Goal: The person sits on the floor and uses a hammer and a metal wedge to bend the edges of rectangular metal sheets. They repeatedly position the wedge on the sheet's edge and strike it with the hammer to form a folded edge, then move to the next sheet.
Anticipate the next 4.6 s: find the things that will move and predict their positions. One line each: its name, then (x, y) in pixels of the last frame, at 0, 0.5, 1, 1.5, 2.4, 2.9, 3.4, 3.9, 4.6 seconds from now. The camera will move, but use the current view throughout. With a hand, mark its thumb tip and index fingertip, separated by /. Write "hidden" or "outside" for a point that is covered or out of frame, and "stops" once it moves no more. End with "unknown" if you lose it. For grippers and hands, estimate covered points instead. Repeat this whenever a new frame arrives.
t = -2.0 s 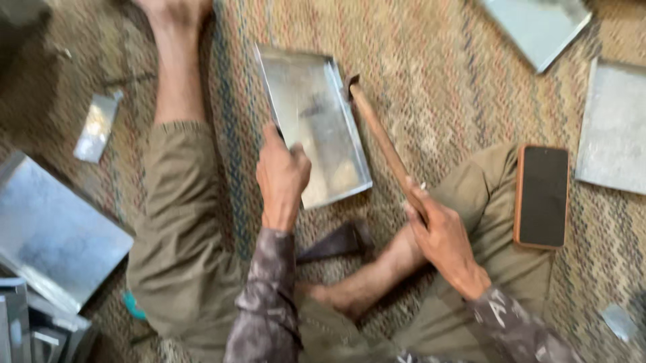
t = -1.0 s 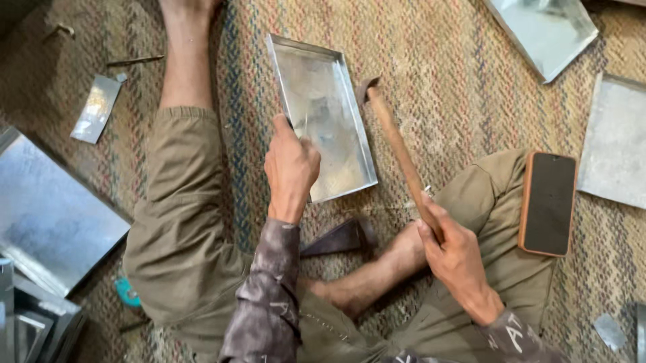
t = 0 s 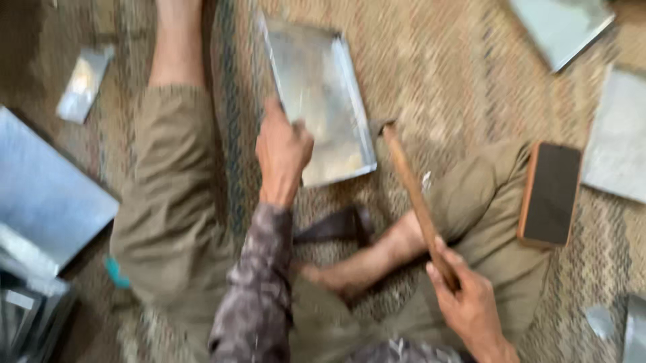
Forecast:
shallow rectangular metal tray: (319, 103) (317, 103) (342, 105) (308, 125) (313, 146) (316, 145) (315, 145) (313, 108) (334, 121)
wooden-handled hammer: (415, 198) (427, 202) (439, 202) (442, 196) (419, 183) (432, 197) (431, 208) (442, 209) (424, 173)
left hand: (301, 121)/(280, 99) (296, 120)/(282, 109) (292, 86)/(271, 71) (243, 108)/(224, 98) (267, 133)/(242, 135) (269, 133)/(246, 134) (269, 132)/(245, 133) (227, 8)/outside outside
right hand: (430, 267)/(438, 239) (440, 279)/(451, 248) (435, 274)/(451, 243) (435, 261)/(446, 233) (424, 231)/(426, 206) (437, 251)/(439, 224) (434, 265)/(437, 237) (432, 270)/(439, 241) (422, 211)/(427, 189)

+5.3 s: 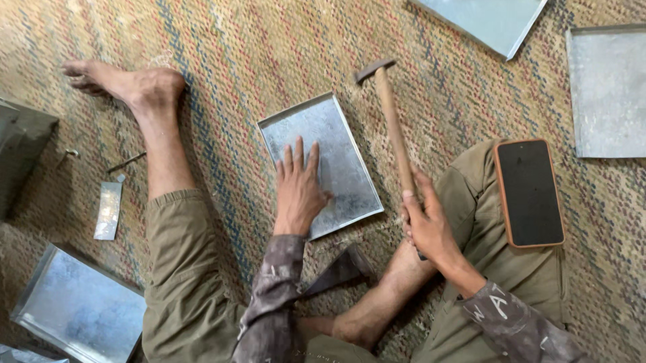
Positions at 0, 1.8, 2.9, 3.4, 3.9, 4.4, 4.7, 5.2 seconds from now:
shallow rectangular metal tray: (320, 165) (324, 164) (315, 167) (312, 165) (291, 175) (311, 183) stops
wooden-handled hammer: (400, 153) (393, 166) (425, 232) (440, 250) (438, 225) (432, 224) (429, 188) (408, 188)
left hand: (155, 78)/(82, 59) (341, 177)/(300, 121) (345, 187)/(303, 128) (351, 219)/(328, 210) (345, 188)/(336, 180) (157, 87)/(112, 54) (182, 82)/(134, 53) (336, 138)/(310, 107)
right hand: (404, 194)/(408, 167) (408, 201)/(411, 190) (446, 288)/(446, 262) (459, 309)/(457, 281) (454, 284)/(452, 256) (448, 275)/(447, 248) (445, 248)/(449, 220) (427, 233)/(427, 209)

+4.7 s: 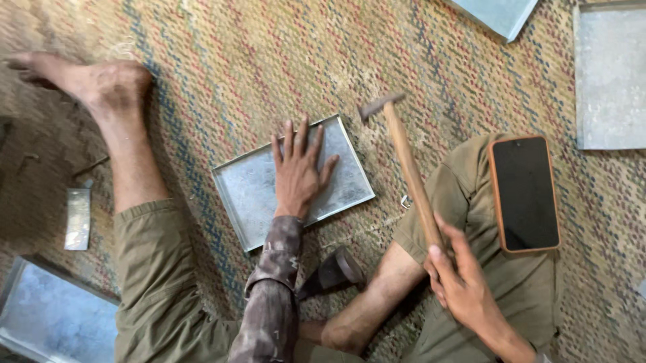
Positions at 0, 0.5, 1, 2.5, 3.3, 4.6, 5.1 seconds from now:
shallow rectangular metal tray: (293, 183) (290, 183) (292, 182) (287, 186) (283, 185) (274, 188) (275, 189)
wooden-handled hammer: (415, 187) (392, 187) (394, 178) (383, 180) (395, 188) (411, 250) (412, 230)
left hand: (138, 74)/(77, 42) (314, 135)/(284, 101) (336, 158)/(307, 125) (318, 152)/(284, 120) (305, 151)/(288, 127) (320, 205)/(291, 162) (315, 209)/(290, 181)
right hand: (431, 252)/(436, 220) (413, 236)/(412, 210) (414, 225)/(414, 204) (412, 219)/(412, 196) (416, 223)/(412, 197) (428, 312)/(427, 278) (416, 289)/(423, 246)

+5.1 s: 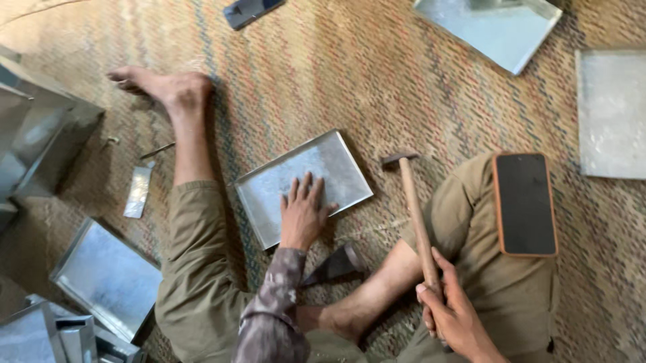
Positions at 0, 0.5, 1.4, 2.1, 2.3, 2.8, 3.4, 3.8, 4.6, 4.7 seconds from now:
shallow rectangular metal tray: (303, 189) (313, 167) outside hidden hidden hidden hidden hidden hidden hidden
wooden-handled hammer: (421, 234) (416, 229) (412, 208) (394, 227) (394, 227) (394, 227) (394, 227) (394, 227) (390, 245) (391, 247)
shallow rectangular metal tray: (492, 27) (492, 27) (492, 27) (492, 27) (492, 27) (467, 41) (310, 146) (291, 198) (295, 197) (296, 196)
left hand: (336, 210)/(317, 183) (322, 194)/(316, 192) outside (191, 72)/(163, 75) (189, 65)/(156, 67) (183, 70)/(120, 56) (213, 244)/(201, 251) (210, 265)/(203, 272) (341, 230)/(336, 217) (340, 225)/(343, 215)
right hand: (421, 289)/(432, 253) (418, 277)/(430, 247) (403, 246)/(415, 217) (520, 134)/(531, 102) (490, 84)/(504, 55) (443, 91)/(441, 80) (352, 168)/(344, 165) (336, 230)/(325, 225) (382, 308)/(392, 250) (383, 305)/(397, 248)

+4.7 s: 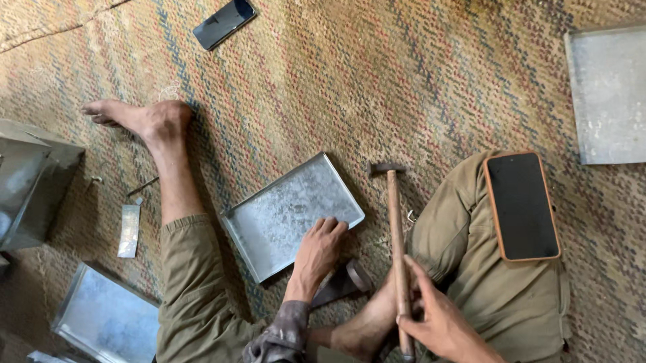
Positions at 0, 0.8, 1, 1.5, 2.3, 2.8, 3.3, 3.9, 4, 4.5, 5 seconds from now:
wooden-handled hammer: (398, 254) (419, 155) (390, 190) (413, 154) (388, 161) (384, 197) (399, 197) (405, 228) (422, 218) (414, 236) (407, 220)
left hand: (342, 238)/(344, 226) (352, 219)/(303, 169) (353, 218)/(302, 168) (351, 216)/(299, 169) (349, 218)/(295, 173) (345, 219)/(291, 174) (342, 218)/(290, 174) (340, 224)/(288, 179) stops
right hand: (397, 318)/(404, 256) (420, 224)/(425, 191) (406, 226)/(407, 194) (411, 214)/(415, 186) (408, 213)/(407, 182) (414, 235)/(411, 207) (427, 247)/(424, 216) (438, 276)/(433, 246) (444, 275)/(440, 242) (440, 295)/(437, 260) (429, 278)/(428, 244)

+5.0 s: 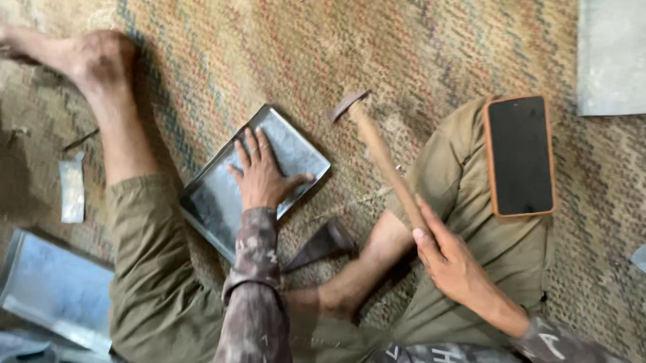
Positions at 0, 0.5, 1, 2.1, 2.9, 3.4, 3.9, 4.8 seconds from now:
wooden-handled hammer: (391, 176) (368, 143) (332, 132) (392, 188) (419, 179) (385, 167) (392, 173) (375, 178)
shallow rectangular metal tray: (255, 184) (254, 186) (252, 187) (251, 186) (255, 175) (258, 150) (257, 142) (257, 142)
dark metal wedge: (324, 245) (324, 245) (324, 245) (324, 245) (324, 245) (324, 245) (331, 239) (264, 174)
left hand: (314, 182)/(254, 131) (312, 182)/(251, 132) (312, 179)/(250, 133) (306, 182)/(245, 140) (287, 169)/(244, 106) (301, 156)/(252, 100) (328, 229)/(299, 203) (278, 184)/(255, 154)
right hand: (412, 235)/(411, 201) (386, 204)/(385, 172) (355, 183)/(355, 148) (425, 237)/(420, 203) (432, 225)/(432, 196) (401, 214)/(402, 183) (408, 204)/(400, 179) (384, 216)/(382, 188)

